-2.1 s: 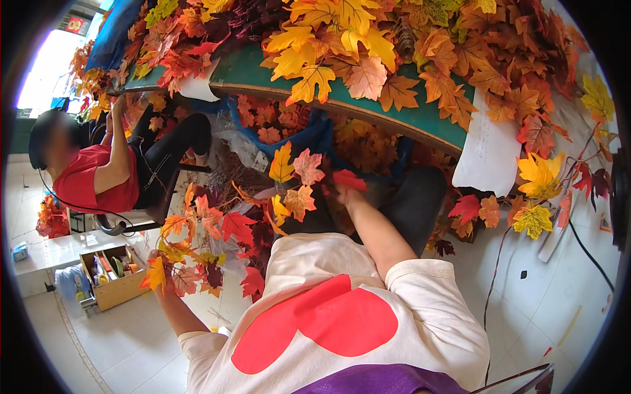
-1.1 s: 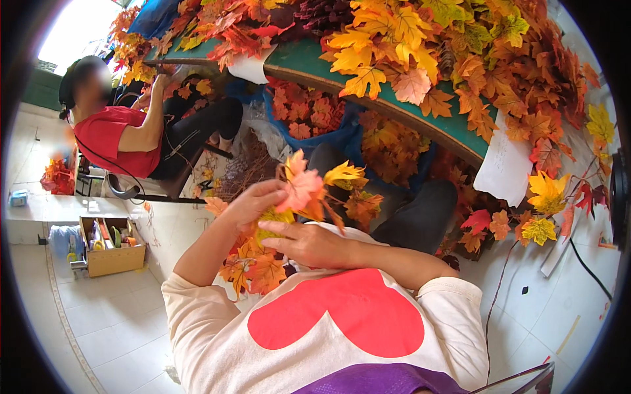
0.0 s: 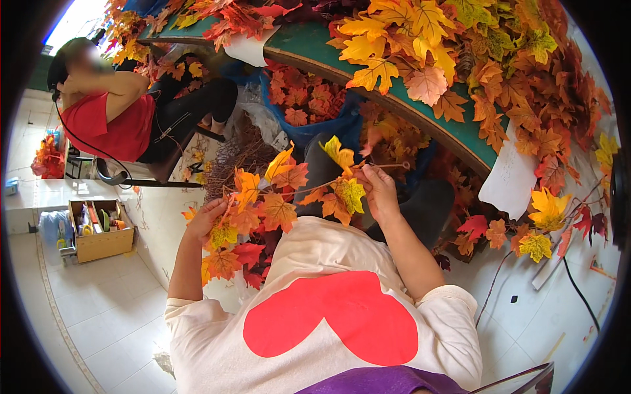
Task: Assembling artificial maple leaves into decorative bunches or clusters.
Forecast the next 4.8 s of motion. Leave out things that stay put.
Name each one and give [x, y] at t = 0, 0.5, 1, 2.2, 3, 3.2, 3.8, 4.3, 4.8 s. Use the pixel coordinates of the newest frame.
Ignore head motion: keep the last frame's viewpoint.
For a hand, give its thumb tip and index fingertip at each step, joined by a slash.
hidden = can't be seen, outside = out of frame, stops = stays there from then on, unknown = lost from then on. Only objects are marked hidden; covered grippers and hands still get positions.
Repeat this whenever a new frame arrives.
artificial maple leaf garland: [276, 205] [288, 203] [283, 213] [284, 206] [301, 209] [305, 210] [290, 217] [296, 217] [298, 224]
left hand: [225, 204]/[231, 202] [233, 202]/[239, 201] [233, 205]/[239, 205] [247, 197]/[255, 198] [254, 199]/[263, 200] [258, 201]/[267, 202] [265, 204]/[273, 206] [274, 206]/[281, 209] [293, 207]/[301, 209]
right hand: [368, 165]/[364, 168] [381, 161]/[377, 162] [363, 166]/[354, 167] [339, 187]/[333, 185] [359, 183]/[356, 179] [364, 182]/[361, 178] [370, 181]/[366, 177] [364, 186]/[363, 183] [320, 199]/[314, 186]

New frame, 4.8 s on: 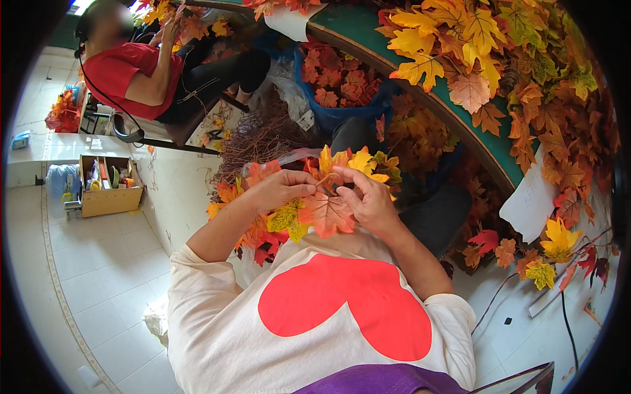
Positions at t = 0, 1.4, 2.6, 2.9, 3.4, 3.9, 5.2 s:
artificial maple leaf garland: [317, 207] [341, 210] [327, 200] [327, 199] [323, 164] [340, 152] [327, 165]
left hand: [314, 189]/[322, 192] [352, 179]/[369, 164] [305, 198]/[312, 191] [302, 198]/[307, 190] [296, 126]/[305, 114] [305, 141]/[313, 135] [298, 164]/[303, 158]
right hand: [344, 185]/[340, 172] [440, 155]/[430, 158] [427, 169]/[423, 166] [426, 173]/[424, 170] [431, 173]/[426, 166] [443, 167]/[441, 159] [420, 177]/[429, 172]

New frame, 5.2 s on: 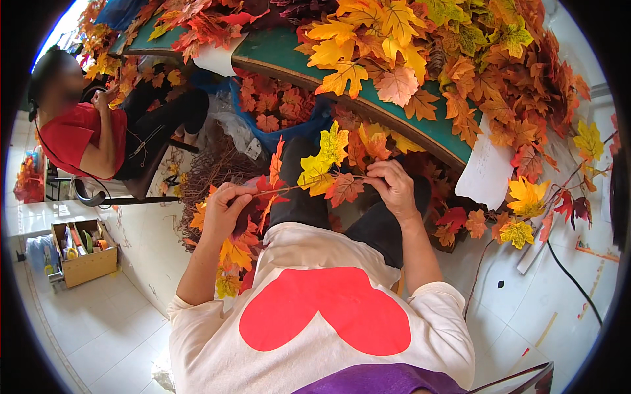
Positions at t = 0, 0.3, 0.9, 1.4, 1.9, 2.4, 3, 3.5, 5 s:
artificial maple leaf garland: [276, 191] [275, 192] [255, 196] [253, 201] [225, 220] [225, 219] [235, 220] [234, 220] [239, 226]
left hand: [250, 197]/[253, 190] [248, 197]/[252, 191] [202, 210]/[206, 206] [200, 216]/[205, 213] [204, 219]/[207, 215] [207, 220]/[209, 216] [215, 222]/[218, 217] [214, 219]/[218, 215] [218, 228]/[221, 225]
right hand: [368, 180]/[375, 173] [367, 180]/[370, 173] [310, 210]/[302, 185] [314, 198]/[308, 177] [307, 186]/[300, 169] [292, 176]/[293, 170] [304, 178]/[306, 173] [304, 178]/[305, 171] [361, 162]/[353, 157]

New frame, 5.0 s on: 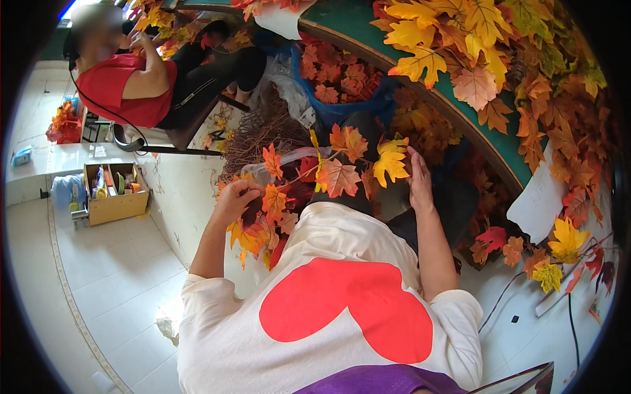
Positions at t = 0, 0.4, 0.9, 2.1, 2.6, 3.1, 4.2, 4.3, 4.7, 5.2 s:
artificial maple leaf garland: [279, 195] [313, 177] [321, 185] [331, 167] [326, 168] [324, 172] [304, 181] [301, 182] stops
left hand: [257, 192]/[260, 190] [253, 195]/[254, 191] [330, 152]/[338, 129] [281, 164]/[282, 163] [274, 163]/[275, 162] [275, 165]/[275, 164] stops
right hand: [417, 155]/[410, 148] [390, 155]/[385, 155] [380, 143]/[375, 141] [396, 169]/[395, 161] [383, 175]/[386, 166] [391, 170]/[383, 172] [380, 150]/[375, 144] [379, 154]/[372, 148] [381, 157]/[373, 146] [343, 168]/[344, 161]

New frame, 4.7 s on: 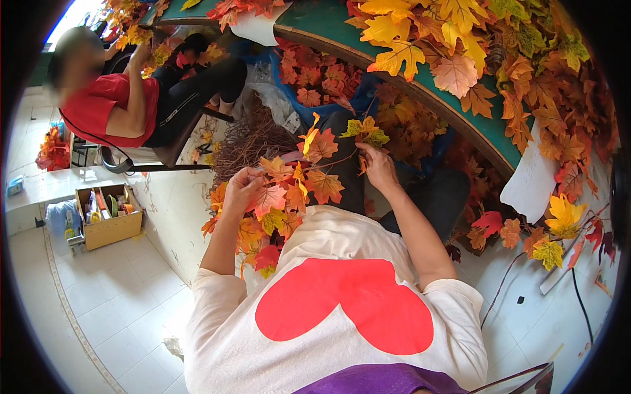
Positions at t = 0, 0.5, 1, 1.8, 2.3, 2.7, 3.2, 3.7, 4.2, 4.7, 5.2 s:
artificial maple leaf garland: [293, 190] [290, 191] [301, 190] [303, 208] [308, 211] [320, 204] [346, 196] [352, 196] [337, 208] [323, 226] [321, 228]
left hand: [262, 177]/[260, 176] [265, 177]/[263, 176] [285, 182]/[286, 179] [298, 184]/[300, 181] [311, 184]/[315, 181] [330, 175]/[338, 169] [362, 165]/[370, 158] [366, 164]/[372, 157] [352, 182]/[357, 175] [326, 210]/[330, 204] [324, 210]/[327, 203]
right hand: [369, 154]/[360, 144] [332, 169]/[332, 162] [368, 161]/[367, 156] [353, 184]/[346, 170] [349, 189]/[350, 181] [376, 158]/[371, 151] [416, 142]/[413, 131] [381, 160]/[377, 156] [369, 177]/[357, 168] [340, 215]/[336, 194] [340, 218]/[336, 197]

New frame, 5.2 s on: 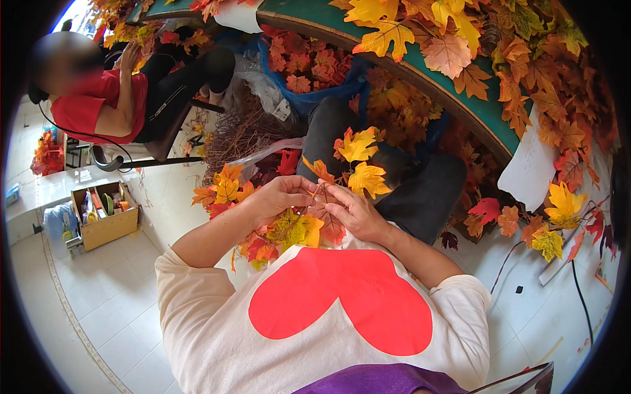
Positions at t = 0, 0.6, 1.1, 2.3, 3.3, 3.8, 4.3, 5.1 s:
artificial maple leaf garland: [311, 217] [311, 216] [312, 208] [310, 204] [309, 194] [311, 199] [310, 189] [320, 168]
left hand: [313, 198]/[316, 191] [311, 196]/[314, 188] [305, 187]/[304, 185] [305, 186]/[305, 186] [296, 176]/[297, 178] [309, 174]/[310, 177] [319, 161]/[327, 165] [341, 120]/[352, 127]
right hand: [330, 206]/[325, 184] [328, 208]/[323, 189] [355, 187]/[346, 181] [371, 155]/[364, 153] [366, 145]/[361, 148] [376, 145]/[371, 140] [378, 144]/[371, 137] [357, 165]/[350, 150]

